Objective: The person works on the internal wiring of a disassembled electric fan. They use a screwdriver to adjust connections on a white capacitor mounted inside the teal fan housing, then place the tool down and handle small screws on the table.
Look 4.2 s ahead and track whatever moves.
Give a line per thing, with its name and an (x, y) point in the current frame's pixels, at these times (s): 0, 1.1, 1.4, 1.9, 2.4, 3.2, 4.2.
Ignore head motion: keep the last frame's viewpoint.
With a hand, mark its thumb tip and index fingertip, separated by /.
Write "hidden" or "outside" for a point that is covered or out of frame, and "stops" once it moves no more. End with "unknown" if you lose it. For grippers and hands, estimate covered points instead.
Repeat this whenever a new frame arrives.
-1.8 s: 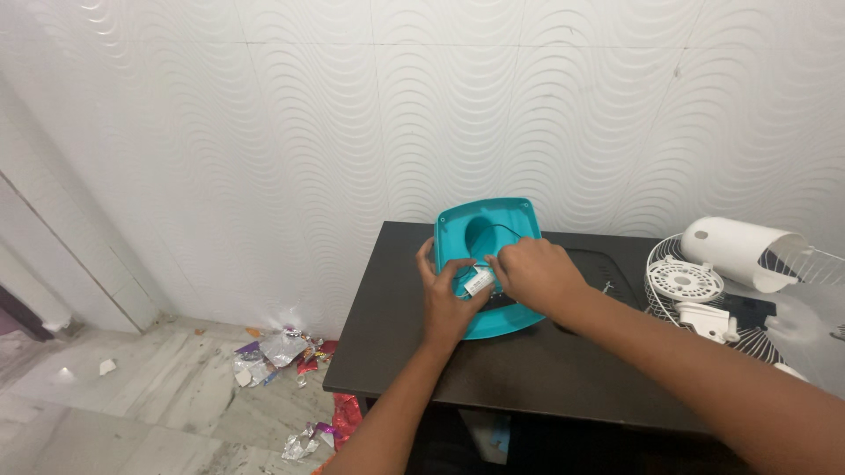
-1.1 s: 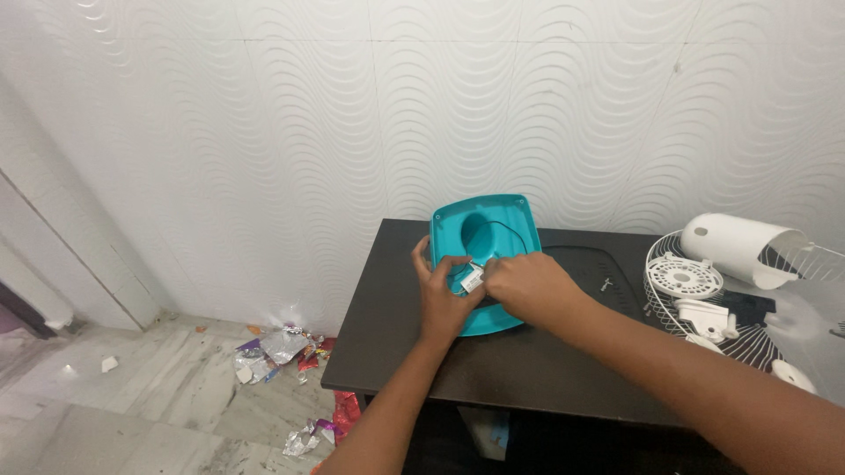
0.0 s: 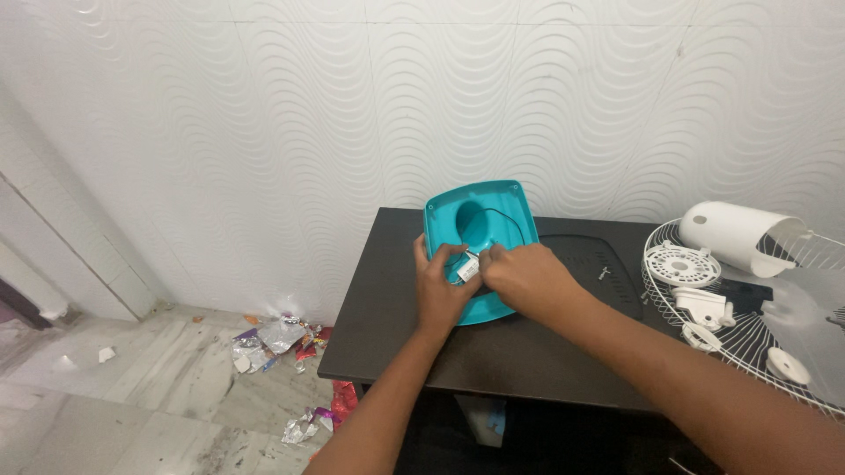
yellow-handled screwdriver: hidden (606, 287) (605, 294) (632, 290) (641, 290) (624, 304) (630, 299)
left hand: (486, 270)/(464, 248) (446, 262)/(422, 226) (444, 262)/(429, 233) (436, 261)/(422, 244) (445, 268)/(411, 231) (583, 336)/(599, 309) (605, 330)/(598, 291)
right hand: (502, 271)/(495, 259) (604, 288)/(604, 286) (599, 292)/(601, 292) (623, 287)/(619, 291) (628, 287)/(629, 291) (615, 310)/(617, 302) (626, 304)/(625, 296)

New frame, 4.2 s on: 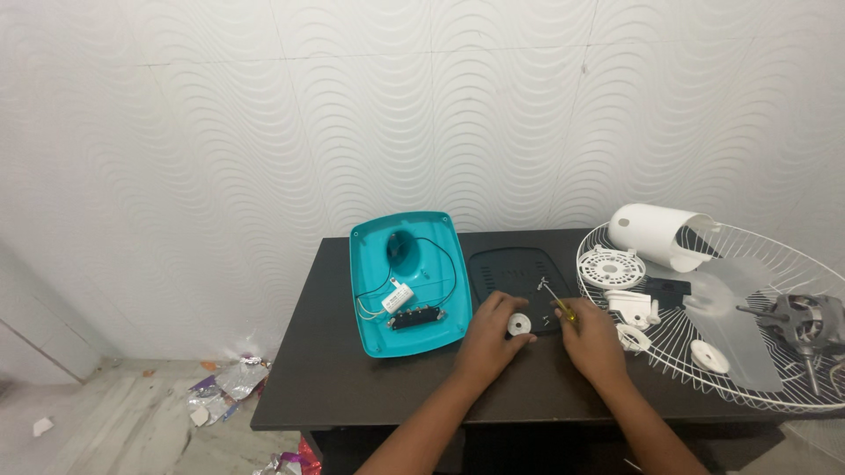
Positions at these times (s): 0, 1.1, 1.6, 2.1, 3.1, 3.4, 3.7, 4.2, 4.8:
yellow-handled screwdriver: (561, 305) (554, 324) (575, 324) (589, 365) (551, 307) (610, 309) (618, 318) (595, 326) (580, 331)
small white plastic disc: (519, 325) (537, 305) (557, 311) (568, 353) (570, 353) (570, 353) (574, 360) (558, 328) (554, 321)
small metal screw: (545, 319) (545, 319) (545, 319) (545, 319) (537, 321) (576, 310) (582, 320) hidden hidden
left hand: (535, 340)/(525, 302) (520, 315)/(520, 287) (526, 341)/(524, 331) (516, 336)/(518, 328) (514, 336)/(523, 309) (563, 368)/(560, 331) (571, 382)/(567, 349) (565, 352)/(555, 319) (561, 341)/(550, 313)
right hand: (558, 310)/(557, 302) (543, 323)/(539, 295) (565, 322)/(569, 308) (574, 368)/(580, 352) (545, 322)/(551, 315) (581, 318)/(580, 307) (587, 330)/(587, 319) (574, 334)/(569, 321) (575, 341)/(559, 314)

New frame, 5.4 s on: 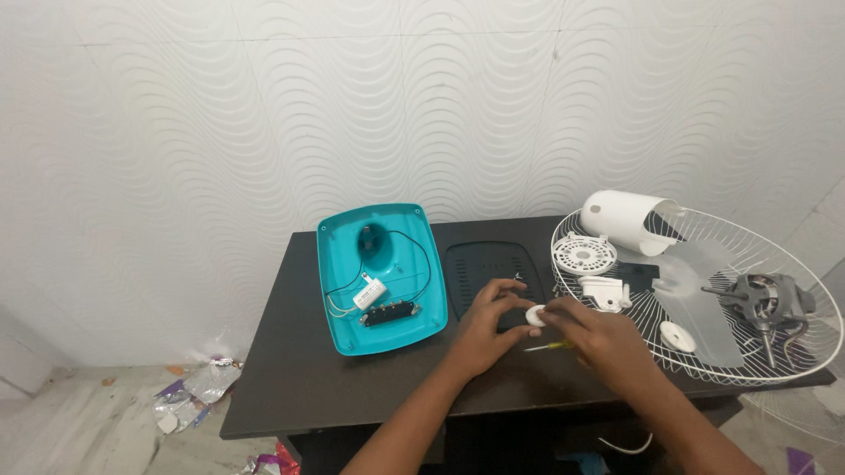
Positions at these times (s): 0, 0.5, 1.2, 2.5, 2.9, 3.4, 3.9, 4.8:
yellow-handled screwdriver: (553, 344) (663, 322) (644, 317) (534, 282) (568, 260) (560, 263) (506, 273) (522, 254)
small white plastic disc: (536, 315) (639, 309) (634, 323) (635, 324) (635, 324) (635, 324) (635, 324) hidden
left hand: (538, 335)/(533, 305) (537, 331)/(528, 301) (502, 311)/(504, 291) (499, 317)/(499, 297) (497, 317)/(499, 292) (498, 317)/(500, 293) (497, 317)/(499, 299) (497, 317)/(500, 302)
right hand: (572, 335)/(544, 311) (656, 334)/(649, 314) (643, 339)/(644, 322) (543, 296)/(539, 282) (575, 276)/(577, 267) (572, 275)/(572, 264) (521, 280)/(510, 269) (542, 263)/(538, 259)

